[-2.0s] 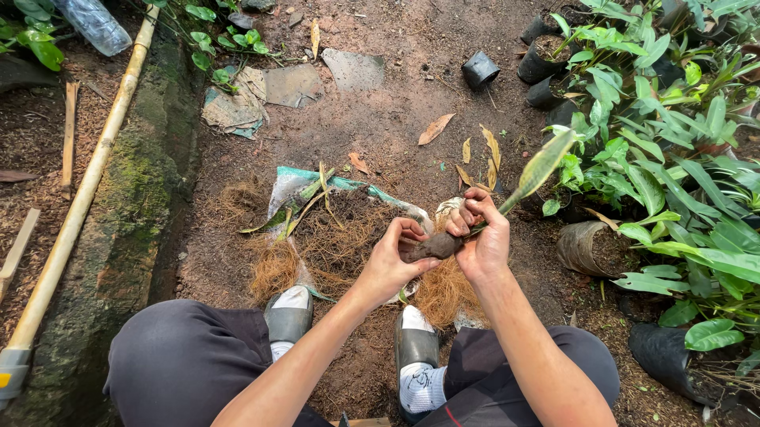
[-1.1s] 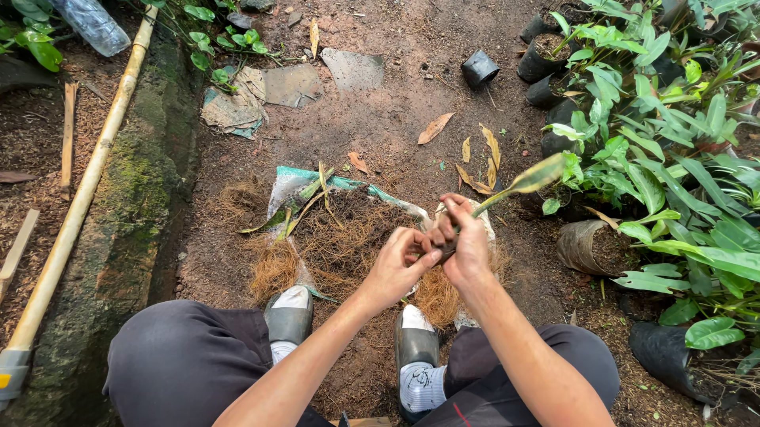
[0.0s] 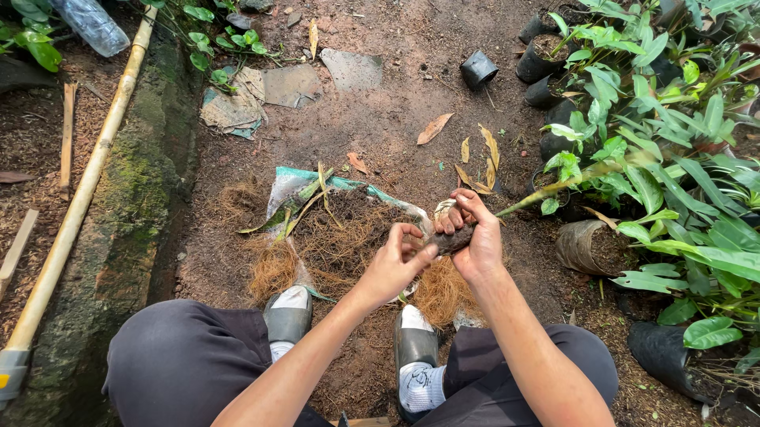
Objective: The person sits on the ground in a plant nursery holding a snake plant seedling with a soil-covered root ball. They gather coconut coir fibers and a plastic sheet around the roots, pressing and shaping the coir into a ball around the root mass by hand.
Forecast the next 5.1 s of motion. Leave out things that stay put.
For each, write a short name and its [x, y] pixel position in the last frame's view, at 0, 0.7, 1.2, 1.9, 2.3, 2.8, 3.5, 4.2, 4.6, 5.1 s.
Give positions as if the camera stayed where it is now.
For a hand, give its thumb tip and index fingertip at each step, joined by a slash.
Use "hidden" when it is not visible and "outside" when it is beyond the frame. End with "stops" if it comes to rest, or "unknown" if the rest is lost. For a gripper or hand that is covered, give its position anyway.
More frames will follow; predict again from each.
snake plant seedling with soil root ball: [477, 225] [473, 227] [475, 226] [473, 226] [473, 228] [438, 226] [366, 211] [369, 217] [369, 214] [366, 204]
left hand: [434, 249]/[417, 235] [439, 261]/[417, 230] [439, 259]/[419, 230] [443, 263]/[420, 233] [443, 262]/[423, 236] [439, 265]/[406, 231] [386, 218]/[386, 222] [386, 225]/[379, 229] [386, 218]/[379, 221] [373, 205]/[382, 209]
right hand: [464, 195]/[457, 195] [467, 196]/[460, 196] [465, 195]/[459, 195] [469, 194]/[462, 193] [468, 195]/[462, 194] [419, 213]/[411, 207] [411, 232]/[406, 228] [397, 263]/[399, 254] [388, 251]/[393, 241] [404, 232]/[402, 225]

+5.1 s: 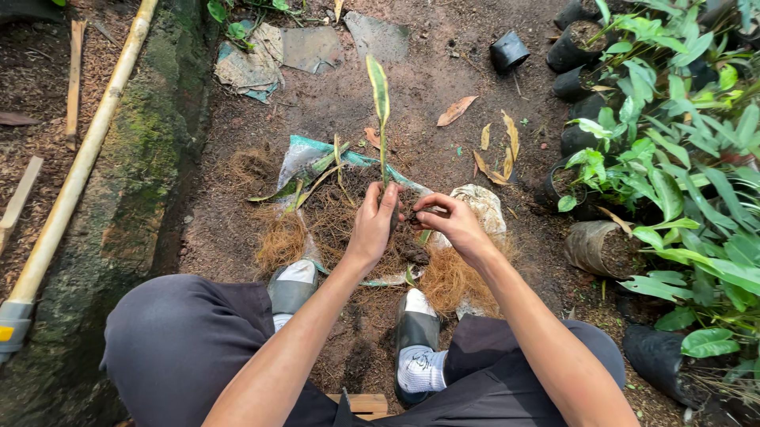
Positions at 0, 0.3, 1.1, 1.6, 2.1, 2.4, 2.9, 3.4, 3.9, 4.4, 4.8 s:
snake plant seedling with soil root ball: [384, 184] [396, 187] [404, 199] [389, 191] [396, 193] [399, 195] [393, 197] [389, 188] [389, 192] [397, 194] [398, 194]
small clump of dark soil: [420, 221] [436, 217] [435, 218] [476, 197] [430, 212] [436, 212] [446, 211] [470, 202] [470, 205] [469, 206] [465, 208]
left hand: [392, 186]/[399, 191] [402, 195]/[407, 200] [425, 223]/[421, 208] [417, 210]/[411, 199] [422, 216]/[413, 204] [419, 210]/[415, 202] [421, 216]/[414, 199] [416, 209]/[411, 193] [418, 208]/[414, 198] [425, 213]/[421, 204] [422, 220]/[417, 192]
right hand: [418, 216]/[416, 208] [424, 224]/[425, 212] [428, 230]/[431, 213] [463, 207]/[466, 193] [428, 223]/[429, 203] [423, 226]/[429, 214] [438, 219]/[444, 194] [477, 193]/[474, 181] [478, 195]/[468, 192] [475, 195]/[465, 193] [470, 197]/[460, 194]

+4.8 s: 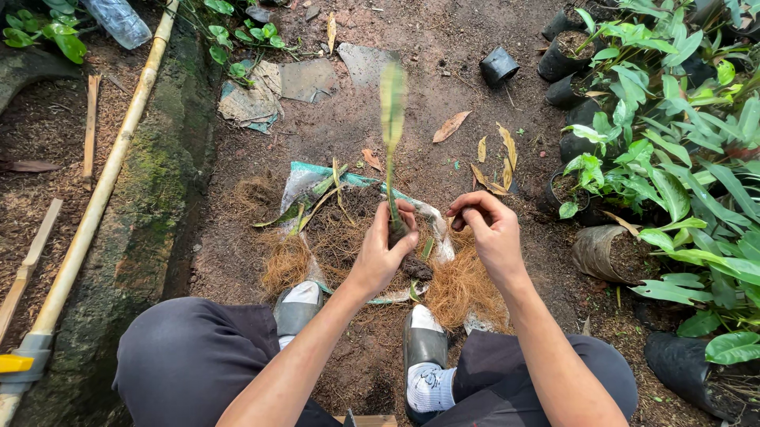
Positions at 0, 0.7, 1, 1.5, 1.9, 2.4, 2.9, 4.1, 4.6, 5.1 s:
snake plant seedling with soil root ball: [393, 211] [428, 202] [450, 208] [468, 215] [474, 221] [487, 225] [484, 215] [489, 217] [464, 211] [444, 209]
left hand: [417, 235]/[411, 208] [416, 235]/[409, 211] [422, 241]/[427, 218] [441, 253]/[419, 230] [439, 254]/[422, 230] [453, 272]/[434, 249] [454, 272]/[438, 257] [447, 259]/[437, 247] [451, 256]/[439, 230] [440, 240]/[425, 214]
right hand: [464, 210]/[454, 207] [430, 218]/[422, 199] [453, 207]/[438, 203] [460, 203]/[452, 200] [467, 201]/[460, 197] [474, 196]/[471, 198] [478, 197]/[473, 195] [487, 201]/[488, 198] [457, 196]/[448, 194] [443, 216]/[436, 209]

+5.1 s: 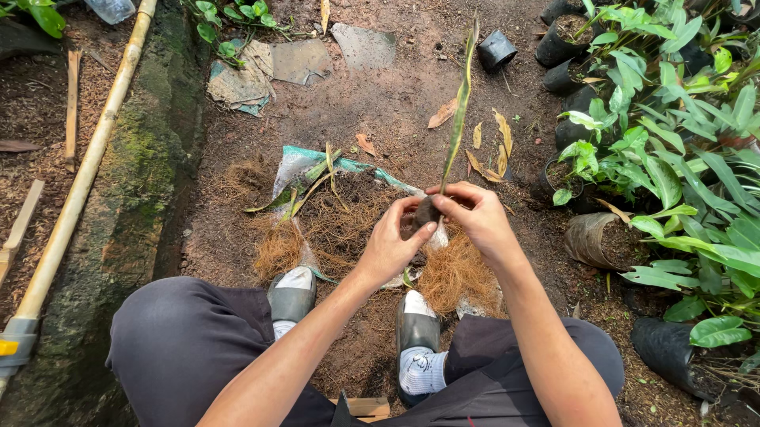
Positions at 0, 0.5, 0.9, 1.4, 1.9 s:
snake plant seedling with soil root ball: [438, 195] [376, 182] [352, 193] [344, 196] [364, 205]
left hand: [434, 226]/[419, 199] [383, 188]/[382, 174] [346, 168]/[360, 182] [342, 170]/[350, 194] [376, 193]/[375, 214]
right hand: [437, 202]/[430, 194] [412, 226]/[413, 203] [396, 241]/[402, 220] [398, 244]/[399, 231] [392, 262]/[392, 241]

